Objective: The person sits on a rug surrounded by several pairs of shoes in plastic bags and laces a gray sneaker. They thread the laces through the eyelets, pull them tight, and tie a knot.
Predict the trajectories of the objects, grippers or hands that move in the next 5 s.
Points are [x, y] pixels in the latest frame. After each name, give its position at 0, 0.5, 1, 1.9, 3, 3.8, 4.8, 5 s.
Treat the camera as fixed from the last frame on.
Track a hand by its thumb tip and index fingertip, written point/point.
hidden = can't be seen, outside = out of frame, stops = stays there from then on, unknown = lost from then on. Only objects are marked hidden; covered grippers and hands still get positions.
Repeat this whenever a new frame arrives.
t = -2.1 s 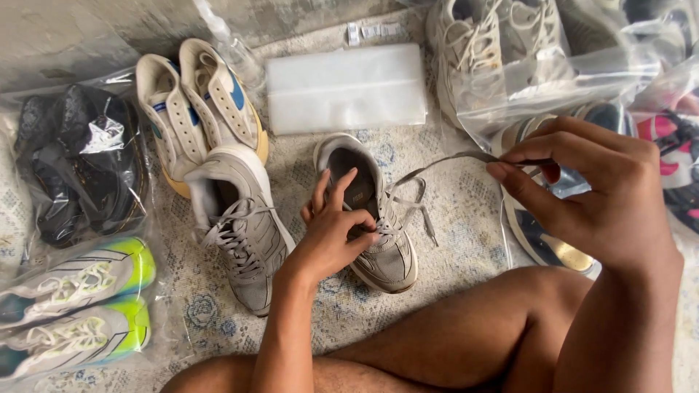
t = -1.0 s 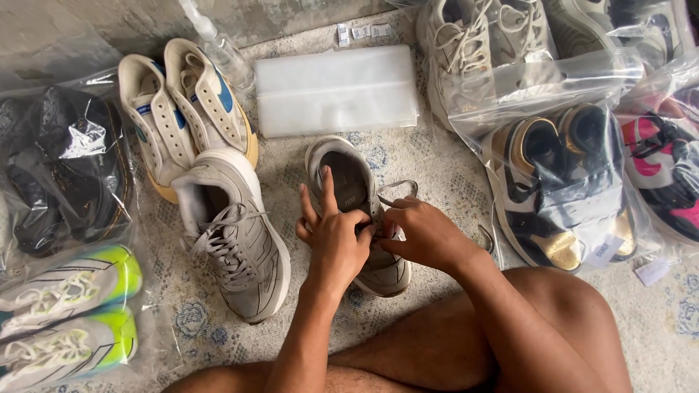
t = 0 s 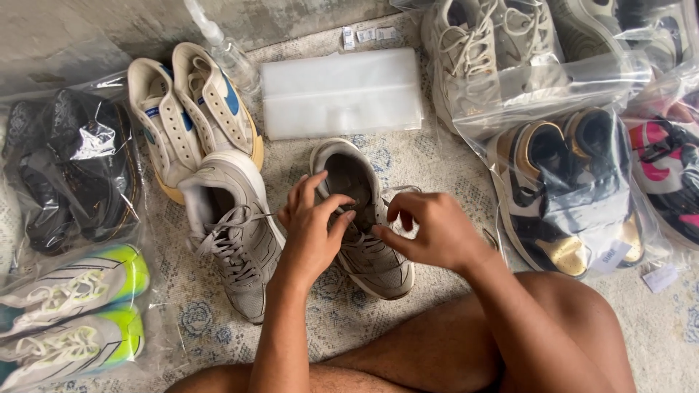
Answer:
gray sneaker: [362, 221] [355, 222] [347, 226] [346, 225] [346, 227] [348, 228] [350, 225] [351, 222]
gray shoelace: [371, 236] [366, 233] [359, 237] [356, 239] [360, 241] [358, 244] [369, 234] [369, 233]
left hand: [353, 212]/[352, 204] [351, 212]/[348, 205] [345, 214]/[344, 207] [348, 214]/[343, 207] [352, 244]/[348, 236] [352, 241]/[345, 238] [346, 226]/[354, 222] [347, 229]/[355, 224]
right hand: [380, 231]/[394, 223] [368, 247]/[369, 235] [357, 248]/[362, 243] [367, 255]/[368, 251] [358, 255]/[362, 235] [360, 248]/[360, 244] [360, 255]/[366, 244] [360, 254]/[366, 244]

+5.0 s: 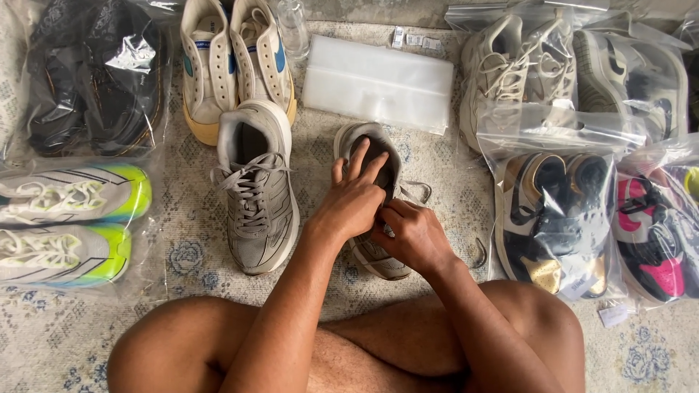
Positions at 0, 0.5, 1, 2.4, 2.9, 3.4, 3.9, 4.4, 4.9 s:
left hand: [367, 208]/[374, 205] [380, 195]/[374, 198] [380, 196]/[375, 197] [381, 193]/[378, 194] [381, 193]/[378, 194] [379, 193]/[379, 193] [382, 193]/[379, 193] stops

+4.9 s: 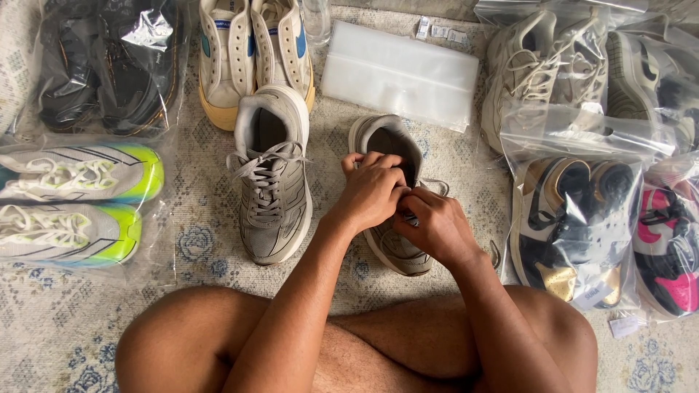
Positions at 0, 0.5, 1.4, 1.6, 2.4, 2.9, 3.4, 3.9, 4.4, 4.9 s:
gray shoelace: [405, 204] [408, 202] [409, 202] [410, 203] [407, 204] [408, 206] [410, 205] [423, 205] [426, 206] [432, 212]
left hand: [403, 189]/[399, 189] [408, 187]/[405, 185] [411, 183]/[408, 186] [412, 183]/[405, 186] [406, 180]/[402, 179] [398, 194]/[389, 202] [399, 192]/[391, 199] [405, 208]/[393, 203] [394, 213]/[393, 206] [389, 223]/[391, 212]
right hand: [398, 220]/[407, 214] [398, 217]/[410, 213] [399, 216]/[408, 213] [401, 216]/[409, 210] [409, 213]/[413, 211] [404, 220]/[413, 209] [412, 218]/[421, 196] [443, 200]/[439, 191] [450, 197]/[446, 195] [479, 215]/[475, 215]

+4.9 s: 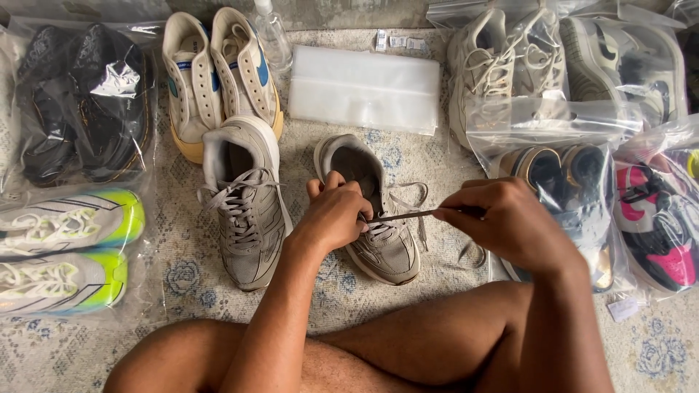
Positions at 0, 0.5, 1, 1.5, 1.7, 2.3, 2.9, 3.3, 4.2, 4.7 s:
gray sneaker: [367, 211] [366, 215] [365, 218] [372, 216] [373, 217] [383, 218] [379, 214] [384, 208] stops
gray shoelace: [395, 217] [402, 214] [374, 212] [368, 220] [372, 221] [380, 223] [410, 214] [386, 224] [386, 225] [409, 207]
left hand: [368, 231]/[369, 220] [362, 239]/[364, 228] [380, 212]/[373, 216] [306, 135]/[317, 141] [312, 138]/[312, 150] [305, 186]/[285, 177] [367, 203]/[368, 189] [381, 197]/[377, 195] [383, 215]/[364, 216] [387, 208]/[368, 216]
right hand: [441, 215]/[438, 215] [502, 179]/[501, 175] [399, 84]/[398, 79] [394, 238]/[400, 218] [391, 241]/[402, 227] [412, 224]/[419, 234] [484, 155]/[497, 182] [392, 210]/[398, 178] [394, 208]/[397, 204] [464, 194]/[462, 214]

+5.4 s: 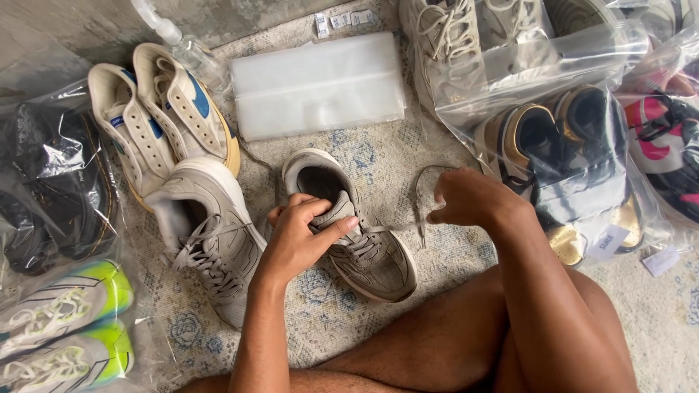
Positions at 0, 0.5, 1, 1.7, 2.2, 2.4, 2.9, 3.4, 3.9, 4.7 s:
gray shoelace: [377, 234] [346, 244] [340, 245] [338, 243] [349, 233] [360, 220] [373, 212] [385, 221] [387, 226] [357, 226]
left hand: [351, 227]/[334, 237] [325, 196]/[332, 214] [322, 197]/[326, 224] [316, 197]/[330, 222] [312, 195]/[329, 222] [315, 198]/[326, 229] [345, 218]/[328, 192] [365, 267]/[358, 274] [384, 272]/[362, 281] [363, 223]/[367, 222]
right hand: [427, 222]/[442, 208] [345, 252]/[358, 241] [345, 255]/[346, 247] [344, 248]/[319, 216] [355, 212]/[359, 162] [387, 179]/[397, 145] [453, 124]/[464, 120] [440, 120]/[450, 116] [417, 131]/[424, 127] [360, 197]/[371, 188]

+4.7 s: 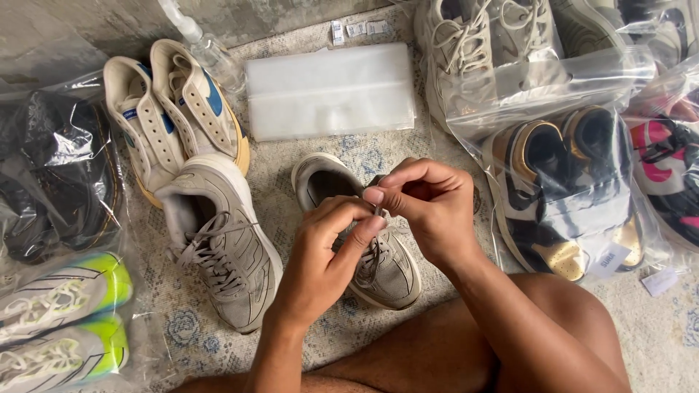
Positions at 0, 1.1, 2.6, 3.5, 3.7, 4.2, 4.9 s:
gray shoelace: [374, 227] [385, 217] [377, 230] [365, 242] stops
left hand: [381, 224]/[384, 224] [377, 247]/[380, 266] [381, 243]/[375, 199] [345, 253]/[343, 260] [347, 252]/[344, 256] [348, 254]/[348, 254] [346, 247]/[344, 252]
right hand: [377, 199]/[388, 191] [399, 164]/[400, 160] [378, 224]/[377, 214] [378, 227]/[369, 222] [377, 227]/[370, 229] [383, 241]/[369, 236] [379, 237]/[370, 232]

